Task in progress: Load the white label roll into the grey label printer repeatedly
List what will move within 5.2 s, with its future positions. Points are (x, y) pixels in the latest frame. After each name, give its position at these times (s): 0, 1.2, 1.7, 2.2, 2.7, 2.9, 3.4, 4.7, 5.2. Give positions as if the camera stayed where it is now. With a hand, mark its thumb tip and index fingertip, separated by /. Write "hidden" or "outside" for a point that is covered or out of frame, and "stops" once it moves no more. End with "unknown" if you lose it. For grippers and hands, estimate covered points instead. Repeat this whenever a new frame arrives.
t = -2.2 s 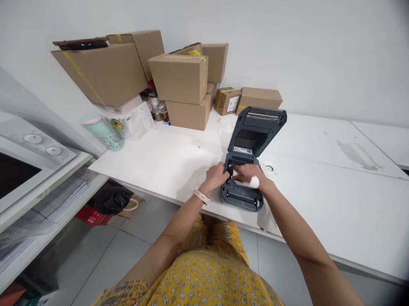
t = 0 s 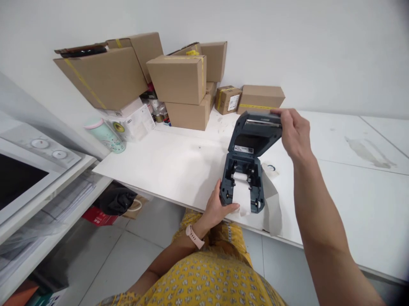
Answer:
grey label printer: (245, 163) (245, 176) (245, 178) (245, 176) (248, 176) (250, 174) (246, 162) stops
small white label roll: (241, 177) (241, 177) (241, 177) (241, 177) (241, 177) (241, 177) (241, 177) (289, 187) (277, 186)
left hand: (238, 205)/(220, 178) (232, 199)/(219, 182) (254, 212)/(255, 220) (230, 217)/(230, 220) (224, 185)/(224, 175) (223, 174)/(227, 165) (233, 173)/(228, 159) (226, 173)/(226, 157) (225, 173)/(225, 156)
right hand: (284, 110)/(269, 112) (259, 206)/(252, 191) (266, 210)/(254, 193) (256, 194)/(246, 186) (268, 205)/(268, 185) (277, 194)/(280, 169) (282, 113)/(290, 95) (281, 190)/(288, 185) (281, 178)/(283, 163)

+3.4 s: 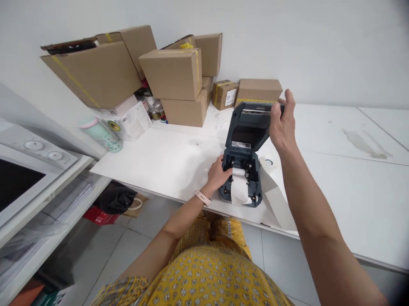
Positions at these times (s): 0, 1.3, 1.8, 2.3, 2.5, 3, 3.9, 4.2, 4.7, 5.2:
grey label printer: (243, 158) (244, 157) (245, 157) (245, 156) (244, 150) (244, 153) (243, 156) (243, 155) (241, 164) (242, 170)
large white label roll: (267, 166) (267, 166) (267, 166) (298, 152) (247, 160) (236, 167) (240, 168) stops
small white label roll: (238, 172) (286, 182) (275, 181) stops
left hand: (231, 170)/(226, 155) (224, 169)/(223, 154) (223, 170)/(223, 153) (223, 170)/(222, 153) (223, 170)/(222, 153) (224, 169)/(222, 153) (259, 209)/(252, 180) (261, 215)/(251, 181) (252, 227)/(251, 206) (230, 193)/(222, 174)
right hand: (277, 107)/(286, 88) (279, 185)/(286, 179) (278, 173)/(281, 158) (289, 157)/(290, 139) (244, 168)/(242, 149) (231, 172)/(226, 154) (259, 117)/(260, 98) (257, 119)/(261, 99) (261, 158)/(263, 136) (254, 203)/(247, 186)

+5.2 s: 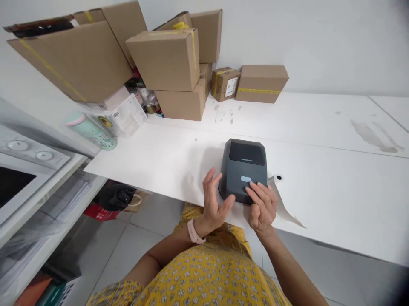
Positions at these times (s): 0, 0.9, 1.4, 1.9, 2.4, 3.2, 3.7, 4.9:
grey label printer: (244, 171) (243, 172) (243, 172) (243, 170) (244, 172) (247, 154) stops
left hand: (230, 196)/(222, 176) (242, 219)/(238, 219) (244, 219)/(239, 222) (215, 192)/(215, 187) (228, 195)/(221, 175) (224, 167)/(220, 155) (225, 168)/(223, 160) (224, 168)/(225, 161)
right hand: (256, 205)/(249, 189) (264, 207)/(250, 188) (260, 201)/(248, 187) (240, 189)/(241, 183) (250, 195)/(248, 182) (288, 99)/(294, 76) (252, 146)/(249, 137) unknown

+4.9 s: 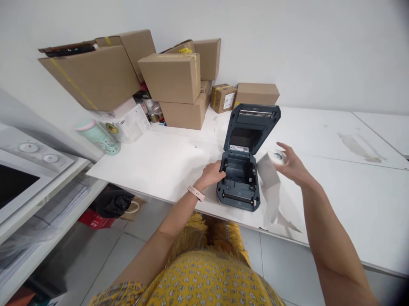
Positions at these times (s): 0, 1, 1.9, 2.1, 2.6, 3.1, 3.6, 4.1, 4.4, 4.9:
grey label printer: (242, 160) (242, 160) (241, 158) (241, 158) (241, 157) (241, 158) (242, 157) (242, 158) (242, 159) (240, 174)
small white label roll: hidden (288, 173) (234, 174) (234, 175) (235, 176) stops
left hand: (222, 173)/(223, 166) (222, 173)/(223, 166) (226, 173)/(223, 165) (227, 173)/(223, 167) (227, 173)/(224, 166) (228, 173)/(224, 167) (230, 172)/(224, 166) (236, 199)/(220, 174) (236, 203)/(220, 176) (233, 206)/(213, 178)

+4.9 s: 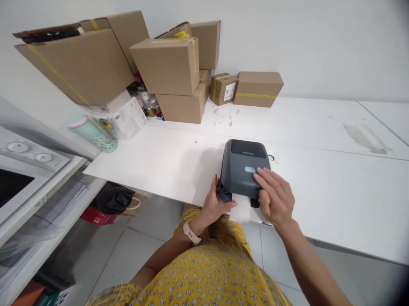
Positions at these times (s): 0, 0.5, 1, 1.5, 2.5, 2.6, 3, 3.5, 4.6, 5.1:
grey label printer: (244, 171) (244, 170) (244, 173) (244, 173) (245, 172) (247, 172) (248, 166) (246, 154) stops
small white label roll: (240, 174) (240, 174) (240, 174) (240, 174) (240, 174) (240, 174) (240, 174) (240, 174) (283, 166) (276, 182)
left hand: (237, 203)/(215, 175) (232, 186)/(217, 171) (238, 207)/(234, 227) (251, 206)/(246, 223) (225, 189)/(225, 172) (225, 188)/(224, 170) (218, 161)/(216, 151) (230, 170)/(220, 156) (223, 168)/(224, 150) (224, 168)/(226, 153)
right hand: (263, 190)/(254, 175) (258, 198)/(251, 183) (268, 200)/(255, 183) (265, 198)/(252, 184) (259, 203)/(264, 183) (265, 203)/(270, 181) (278, 149)/(294, 118) (272, 97)/(280, 79) (275, 175)/(270, 162) (271, 185)/(271, 180)

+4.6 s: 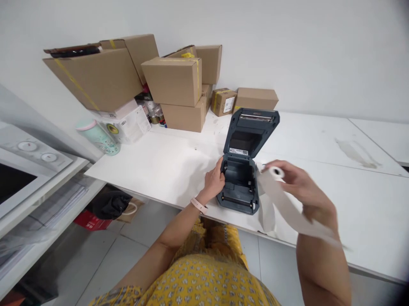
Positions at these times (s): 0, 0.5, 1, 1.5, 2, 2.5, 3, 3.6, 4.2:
grey label printer: (242, 162) (242, 163) (243, 163) (241, 162) (240, 160) (240, 162) (241, 162) (241, 175) (240, 177)
large white label roll: (262, 168) (262, 168) (267, 169) (257, 162) (232, 171) (237, 174) (238, 173) hidden hidden
small white label roll: (275, 173) (271, 191) stops
left hand: (221, 175)/(222, 157) (221, 174)/(224, 161) (221, 174)/(222, 158) (221, 175)/(221, 158) (221, 175)/(221, 158) (223, 174)/(233, 165) (253, 210)/(247, 187) (241, 237)/(247, 221) (227, 192)/(215, 174)
right hand: (267, 182)/(263, 170) (266, 193)/(267, 188) (263, 177)/(264, 162) (255, 169)/(252, 156) (231, 180)/(228, 168) (272, 101)/(263, 105) (267, 101)/(257, 113) (262, 191)/(253, 174) (252, 210)/(246, 195)

